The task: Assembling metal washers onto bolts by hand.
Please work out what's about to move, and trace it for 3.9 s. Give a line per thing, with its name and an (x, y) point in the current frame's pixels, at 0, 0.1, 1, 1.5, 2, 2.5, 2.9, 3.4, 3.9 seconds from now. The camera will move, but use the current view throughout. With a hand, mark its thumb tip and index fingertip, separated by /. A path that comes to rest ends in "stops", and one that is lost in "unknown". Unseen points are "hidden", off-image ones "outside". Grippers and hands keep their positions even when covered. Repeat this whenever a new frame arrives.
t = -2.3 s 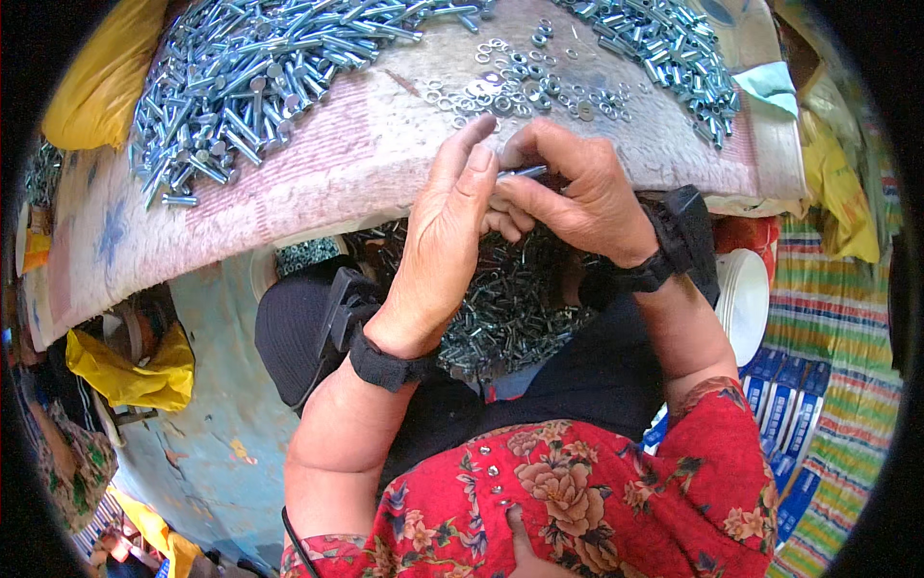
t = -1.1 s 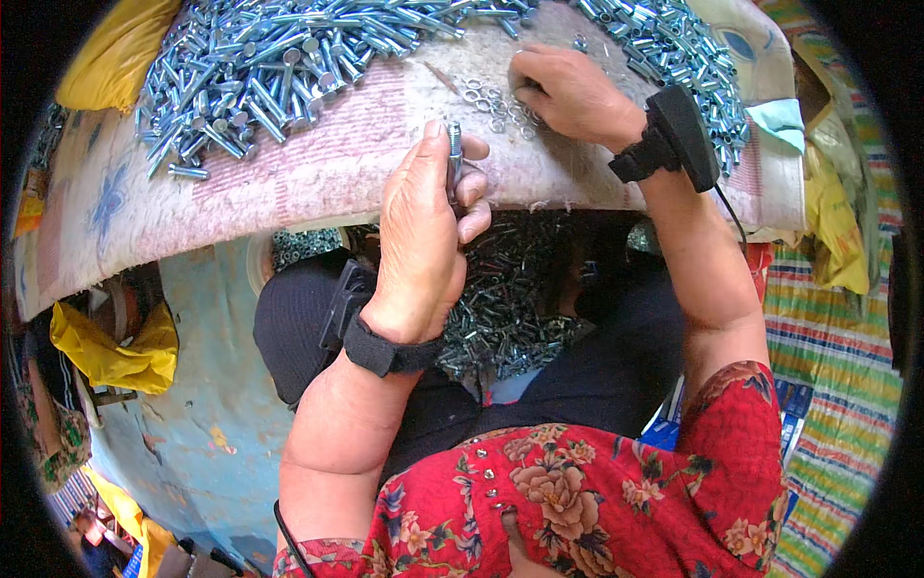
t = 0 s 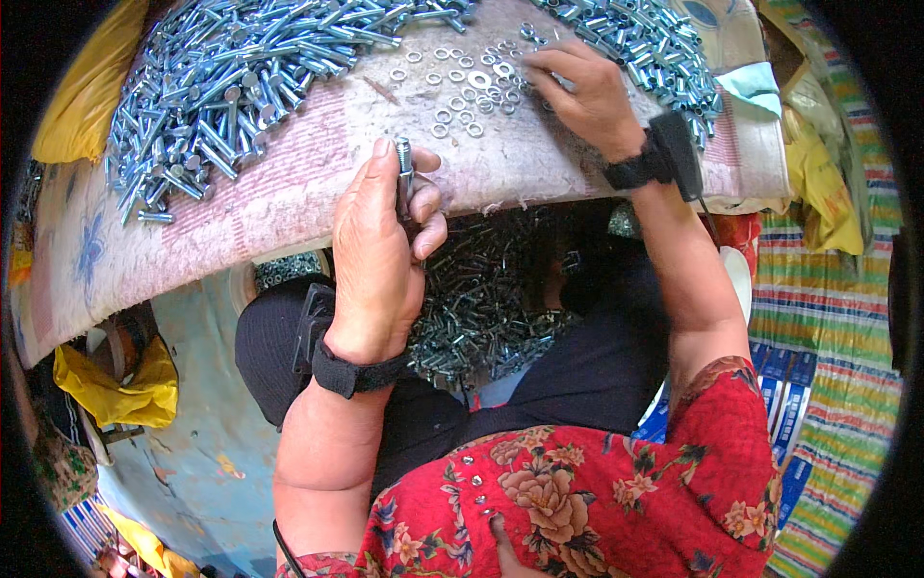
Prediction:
steel bolt with sleeve: (404, 171) (407, 170) (403, 169) (428, 162) (468, 170) (533, 195) (529, 185) (526, 174) (515, 194)
small metal washers: hidden hidden hidden hidden (472, 165) (538, 191) (527, 189) (524, 178) (520, 191)
small hex nut: hidden hidden hidden hidden hidden hidden (571, 61) (549, 158) (527, 189)
left hand: (380, 146)/(425, 161) (383, 146)/(427, 161) (380, 141)/(425, 159) (400, 140)/(440, 149) (433, 130)/(458, 125) (509, 192)/(518, 192) (522, 210)/(525, 204) (518, 199)/(520, 195) (516, 212)/(512, 200)
right hand: (534, 73)/(529, 60) (510, 70)/(513, 59) (481, 137)/(491, 127) (479, 109)/(479, 109) (496, 130)/(463, 114) (546, 194)/(545, 181) (578, 68)/(592, 66) (561, 170)/(546, 143) (533, 184)/(557, 168)

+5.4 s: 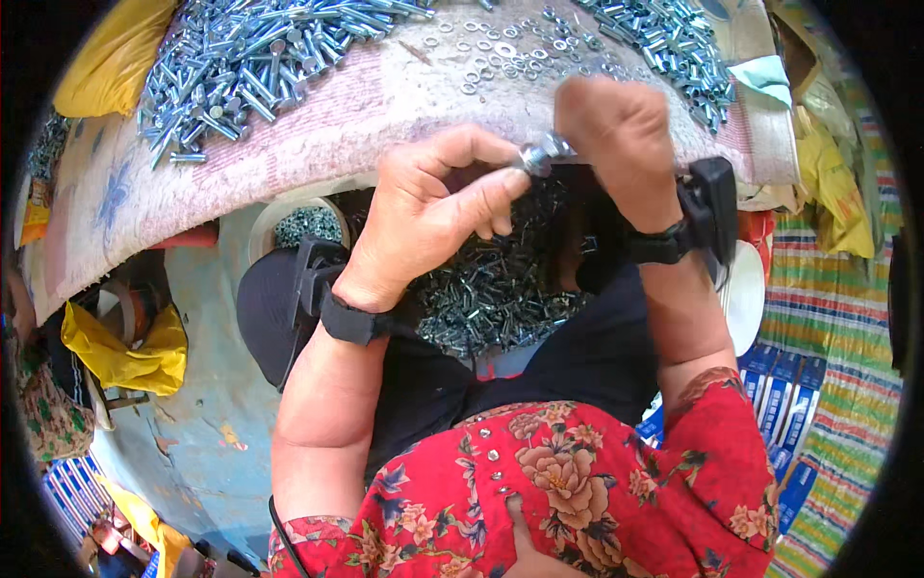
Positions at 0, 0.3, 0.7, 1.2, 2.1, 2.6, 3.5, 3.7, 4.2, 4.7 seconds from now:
steel bolt with sleeve: (534, 159) (476, 112) (491, 151) (508, 146) (512, 151) (521, 175) hidden hidden hidden hidden
small metal washers: (537, 158) (476, 113) (492, 150) (535, 140) (531, 148) (544, 175) hidden hidden hidden hidden
small hex nut: (557, 146) (488, 92) (510, 138) (546, 133) (551, 144) (555, 175) hidden hidden hidden hidden
steel bolt: hidden hidden hidden hidden hidden hidden hidden hidden (415, 88) (437, 92)
left hand: (524, 184)/(526, 171) (473, 149)/(474, 138) (473, 165)/(480, 163) (480, 153)/(482, 141) (479, 141)/(487, 166) (496, 164)/(493, 184) (264, 77)/(253, 97) (360, 67)/(370, 81) (409, 97)/(421, 93) (427, 108)/(436, 98)
right hand: (585, 94)/(569, 118) (514, 180)/(496, 110) (514, 154)/(500, 115) (540, 139)/(545, 132) (558, 141)/(552, 136) (557, 170)/(560, 207) (545, 269)/(552, 274) (549, 262)/(551, 257) outside (518, 4)/outside

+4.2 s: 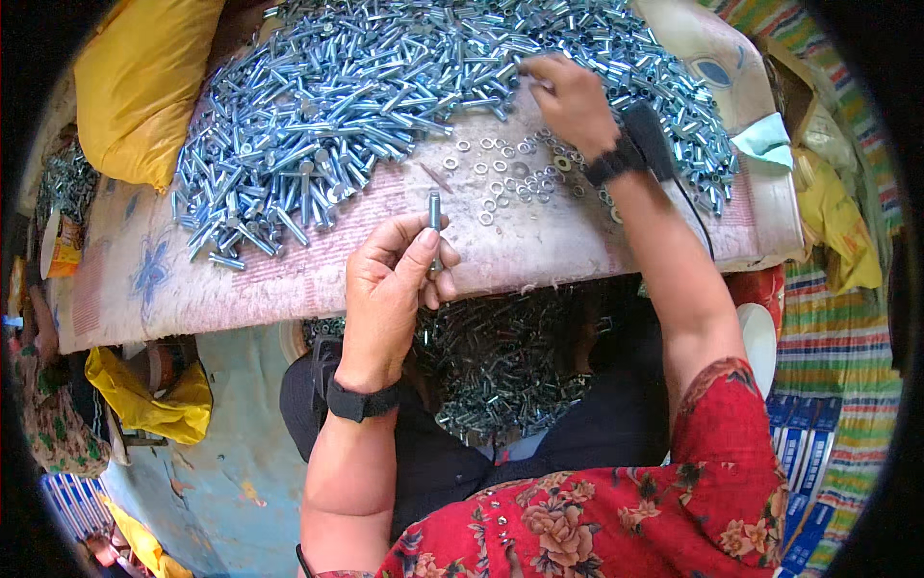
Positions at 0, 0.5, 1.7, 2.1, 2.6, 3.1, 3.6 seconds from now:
steel bolt: (435, 221) (455, 227) (456, 251) (432, 244) (430, 238) (504, 263) (520, 270)
short metal sleeve: hidden (516, 115) (454, 263) (433, 254) (430, 250) (501, 268) (513, 277)
left hand: (430, 233)/(441, 223) (446, 246)/(454, 230) (457, 275)/(466, 253) (434, 263)/(444, 238) (428, 259)/(443, 241) (498, 285)/(502, 256) (516, 293)/(525, 270)
right hand: (536, 82)/(520, 63) (527, 123)/(514, 108) (516, 161)/(530, 148) (463, 138)/(465, 128) (451, 154)/(452, 145) (524, 247)/(500, 220) (527, 282)/(530, 268)

